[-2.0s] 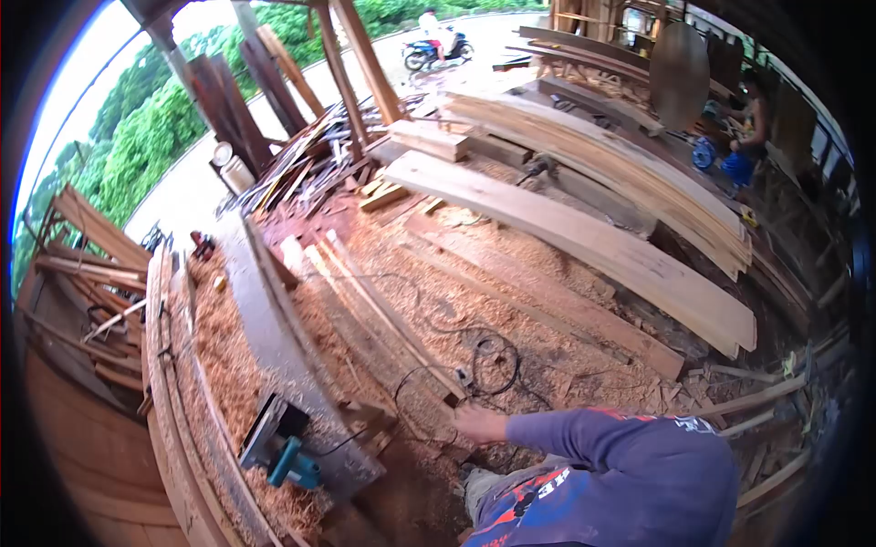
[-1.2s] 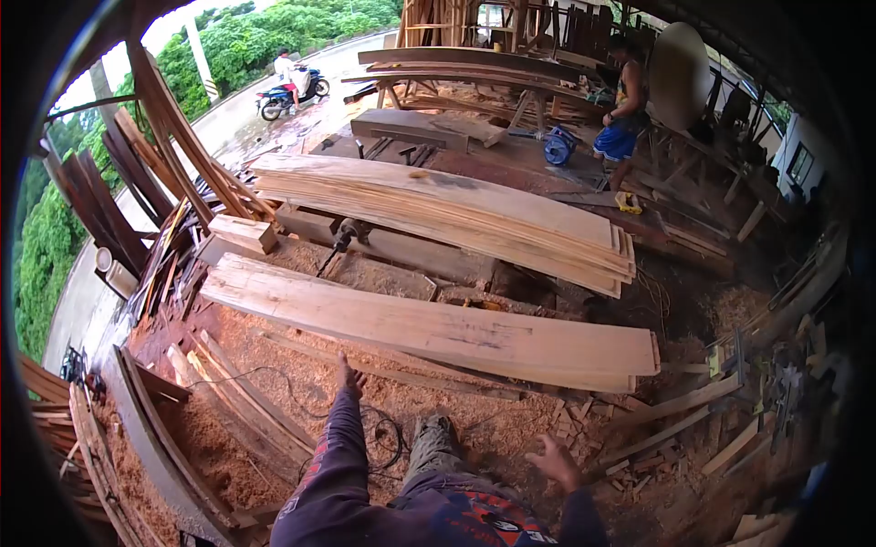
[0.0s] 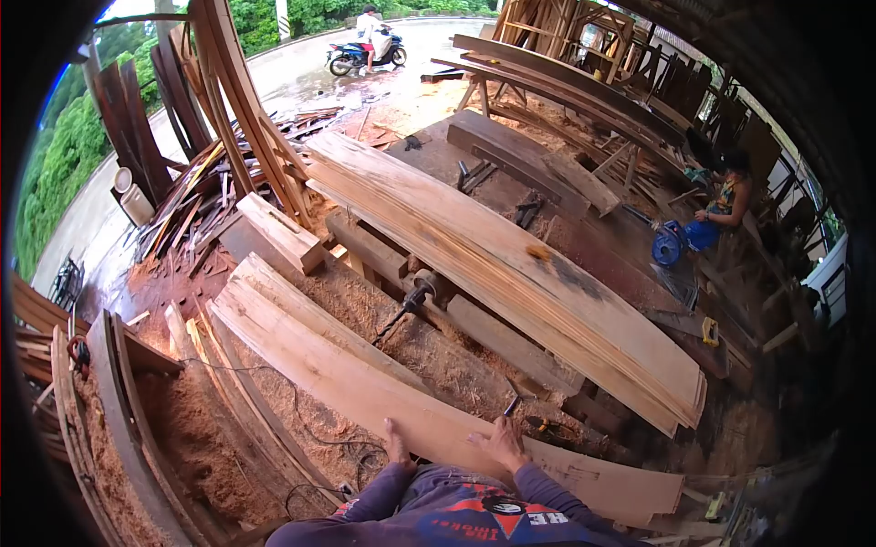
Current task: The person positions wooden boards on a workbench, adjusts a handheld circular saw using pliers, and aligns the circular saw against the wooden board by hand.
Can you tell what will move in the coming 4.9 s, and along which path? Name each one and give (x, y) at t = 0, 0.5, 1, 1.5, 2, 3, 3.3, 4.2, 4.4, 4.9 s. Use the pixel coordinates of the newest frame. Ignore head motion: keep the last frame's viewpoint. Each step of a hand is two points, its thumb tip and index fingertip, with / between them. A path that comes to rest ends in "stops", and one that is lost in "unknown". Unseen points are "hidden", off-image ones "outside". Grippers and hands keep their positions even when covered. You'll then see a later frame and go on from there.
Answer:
long pale wooden board: (431, 427) (426, 448) (422, 477) (387, 518) (352, 477) (486, 381) (637, 497) outside outside outside
left hand: (387, 420)/(407, 422) (366, 448)/(391, 440) (347, 478)/(377, 456) (333, 513)/(362, 496) (298, 494)/(319, 476) (385, 490)/(413, 469) outside/(502, 522) outside outside outside/(430, 530)
right hand: (470, 437)/(498, 420) (473, 465)/(494, 450) (480, 510)/(493, 504) outside (405, 541)/(439, 516) (458, 531)/(472, 507) outside/(560, 539) outside unknown

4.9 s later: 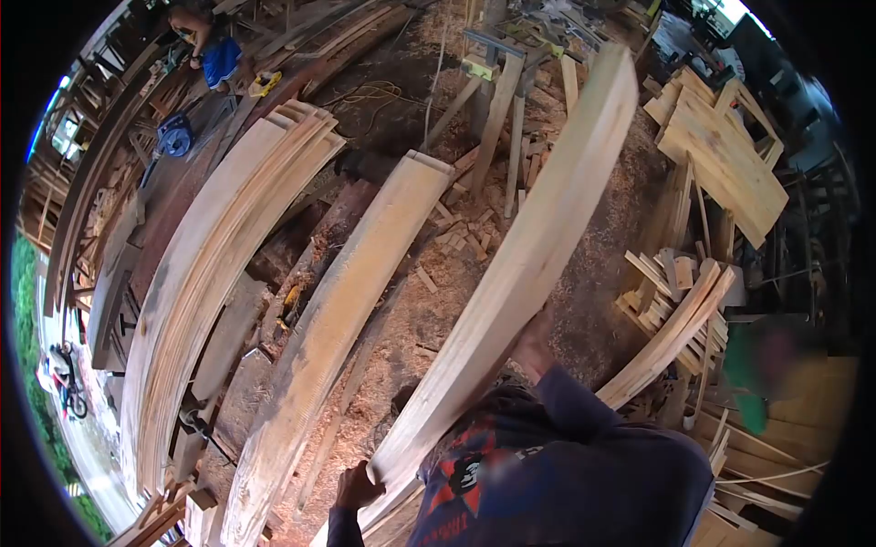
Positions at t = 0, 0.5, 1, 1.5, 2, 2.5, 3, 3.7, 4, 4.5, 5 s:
long pale wooden board: (479, 335) (383, 338) (320, 391) (323, 433) (299, 405) (281, 434) stops
teal circular saw: outside outside outside outside outside outside outside outside outside outside (585, 281)
left hand: (383, 486)/(368, 465) (318, 473)/(301, 475) (271, 455)/(262, 462) (254, 493)/(251, 504) (243, 508)/(252, 495) (316, 518)/(323, 504) (504, 445)/(512, 438) (614, 442)/(613, 429) (663, 448)/(658, 443) (643, 472)/(640, 465) (556, 444)/(555, 442)
right hand: (548, 293)/(530, 284) (430, 331)/(422, 328) (387, 341)/(383, 337) (384, 323)/(383, 320) (362, 323)/(370, 317) (372, 375)/(391, 381) (383, 378)/(396, 380) outside outside outside (602, 294)/(599, 288)

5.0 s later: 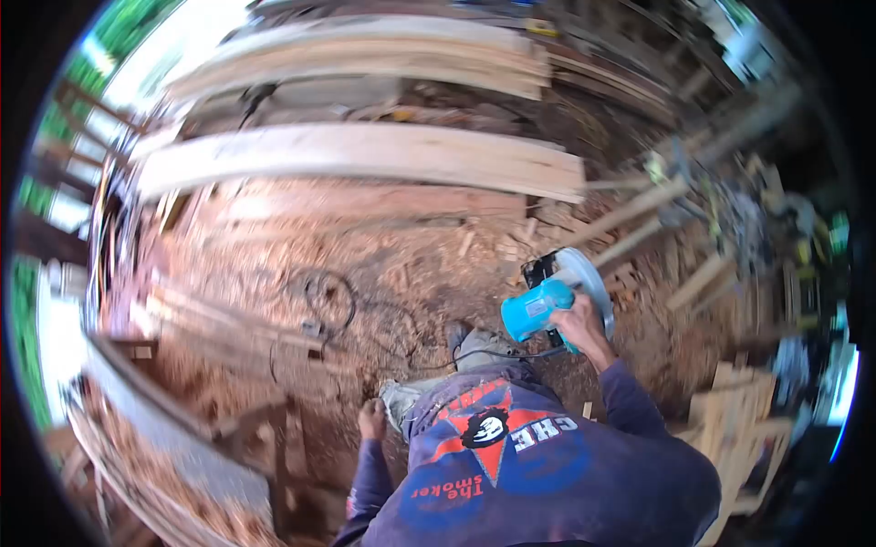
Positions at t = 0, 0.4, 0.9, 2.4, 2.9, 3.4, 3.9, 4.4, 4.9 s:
long pale wooden board: (370, 150) (370, 150) (409, 164) (450, 169) stops
teal circular saw: (554, 301) (615, 258) (577, 176) (570, 151) stops
left hand: (381, 401)/(382, 402) (442, 164)/(438, 161) (555, 170)/(548, 140) (546, 161)/(550, 144) (546, 160)/(549, 144) (547, 159)/(548, 143) (544, 156)/(546, 141) stops
right hand: (555, 312)/(557, 309) (622, 261)/(622, 259) (585, 182)/(586, 185) (578, 155)/(582, 157) (578, 154)/(578, 150) (577, 151)/(580, 150) (576, 148)/(578, 145) (577, 149)/(579, 148) (578, 158)/(577, 153)

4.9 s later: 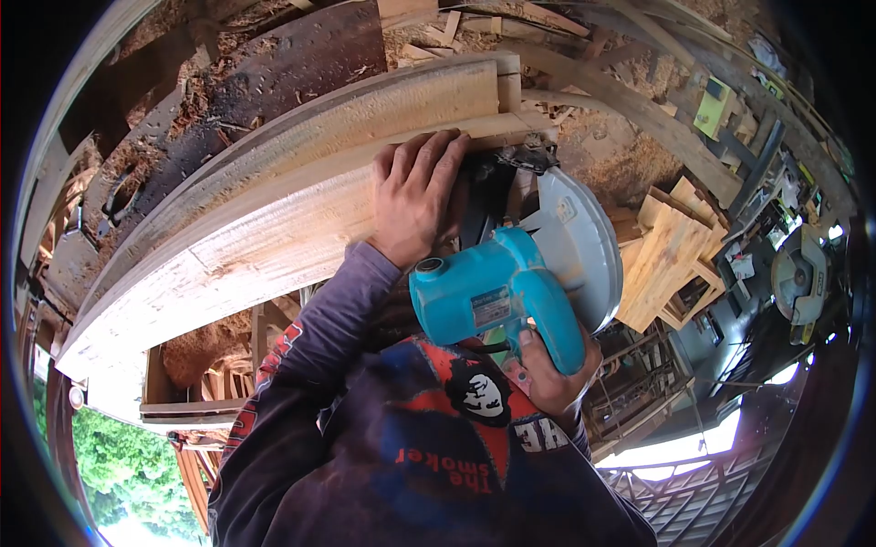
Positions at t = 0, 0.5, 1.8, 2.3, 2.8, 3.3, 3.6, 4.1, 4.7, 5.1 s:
long pale wooden board: (267, 239) (262, 244) (228, 260) (228, 260) (228, 260) (228, 260) (228, 260) (275, 200) (291, 214) (193, 312)
teal circular saw: (517, 267) (519, 245) (526, 184) (521, 141) (520, 97) hidden (592, 436) (575, 360) (599, 371) (604, 378)
left hand: (456, 182)/(464, 135) (457, 159)/(463, 125) (456, 127)/(441, 77) (444, 117)/(435, 78) (435, 109)/(434, 76) (405, 127)/(421, 72) (545, 172)/(591, 143) (516, 185)/(552, 154) (487, 210)/(538, 192) (484, 181)/(486, 174)
right hand: (519, 343)/(522, 334) (523, 332)/(528, 326) (531, 314)/(541, 304) (542, 289)/(557, 277) (554, 270)/(564, 261) (696, 364)/(691, 344) (586, 359)/(587, 352) (541, 339)/(540, 339) (564, 338)/(565, 336) (573, 342)/(571, 339)

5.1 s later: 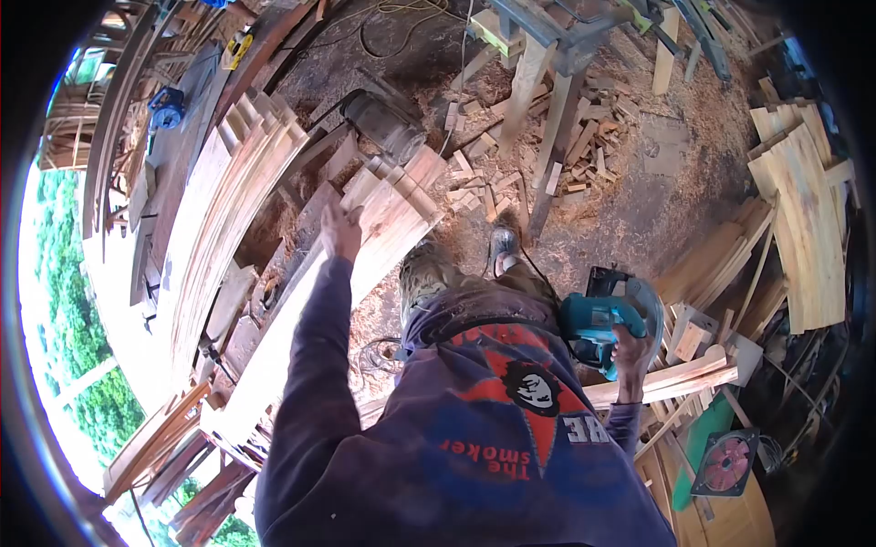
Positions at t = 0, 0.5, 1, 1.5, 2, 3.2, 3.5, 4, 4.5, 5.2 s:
long pale wooden board: (281, 342) (281, 342) (281, 342) (281, 342) (281, 342) (281, 342) (281, 342) (281, 342) (281, 342) (262, 377)
teal circular saw: (609, 317) (576, 322) (496, 345) (386, 435) (365, 495) outside (444, 544) outside stops
left hand: (358, 211)/(355, 208) (426, 222)/(399, 186) (433, 337)/(429, 333) (424, 451)/(429, 449) (489, 467)/(498, 461) (552, 478)/(552, 477) (538, 488)/(540, 483) (485, 491)/(492, 486) (346, 419)/(354, 415) (266, 379)/(279, 372)
right hand: (623, 325)/(621, 324) (606, 322)/(612, 314) (546, 300)/(547, 287) (408, 401)/(404, 392) (365, 491)/(362, 486) outside (471, 533)/(467, 534) (444, 509)/(440, 506) (477, 409)/(474, 392) (346, 313)/(316, 309)

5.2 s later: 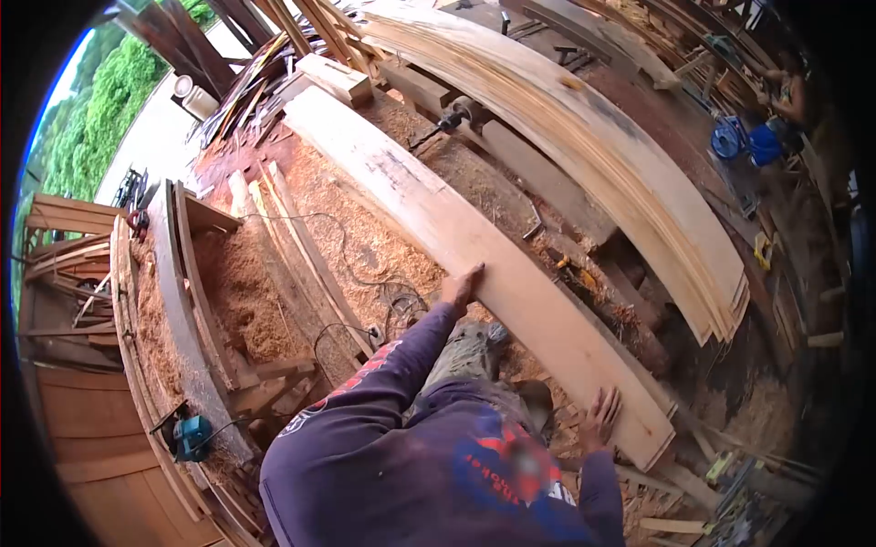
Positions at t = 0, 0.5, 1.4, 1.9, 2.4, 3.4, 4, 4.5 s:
long pale wooden board: (486, 260) (509, 281) (487, 273) (505, 284) (472, 245) (494, 253) (486, 236) (526, 289)
left hand: (478, 262)/(473, 270) (507, 303)/(500, 308) (504, 247)/(458, 248) (514, 276)/(462, 271) (449, 202)/(401, 199) (478, 264)/(447, 273) (548, 250)/(537, 230) (541, 247)/(530, 244)
right hand: (585, 409)/(602, 388) (620, 433)/(628, 414) (641, 437)/(653, 413) (645, 456)/(654, 433) (619, 393)/(625, 371) (609, 345)/(627, 347) (613, 334)/(625, 341) (615, 351)/(629, 347)

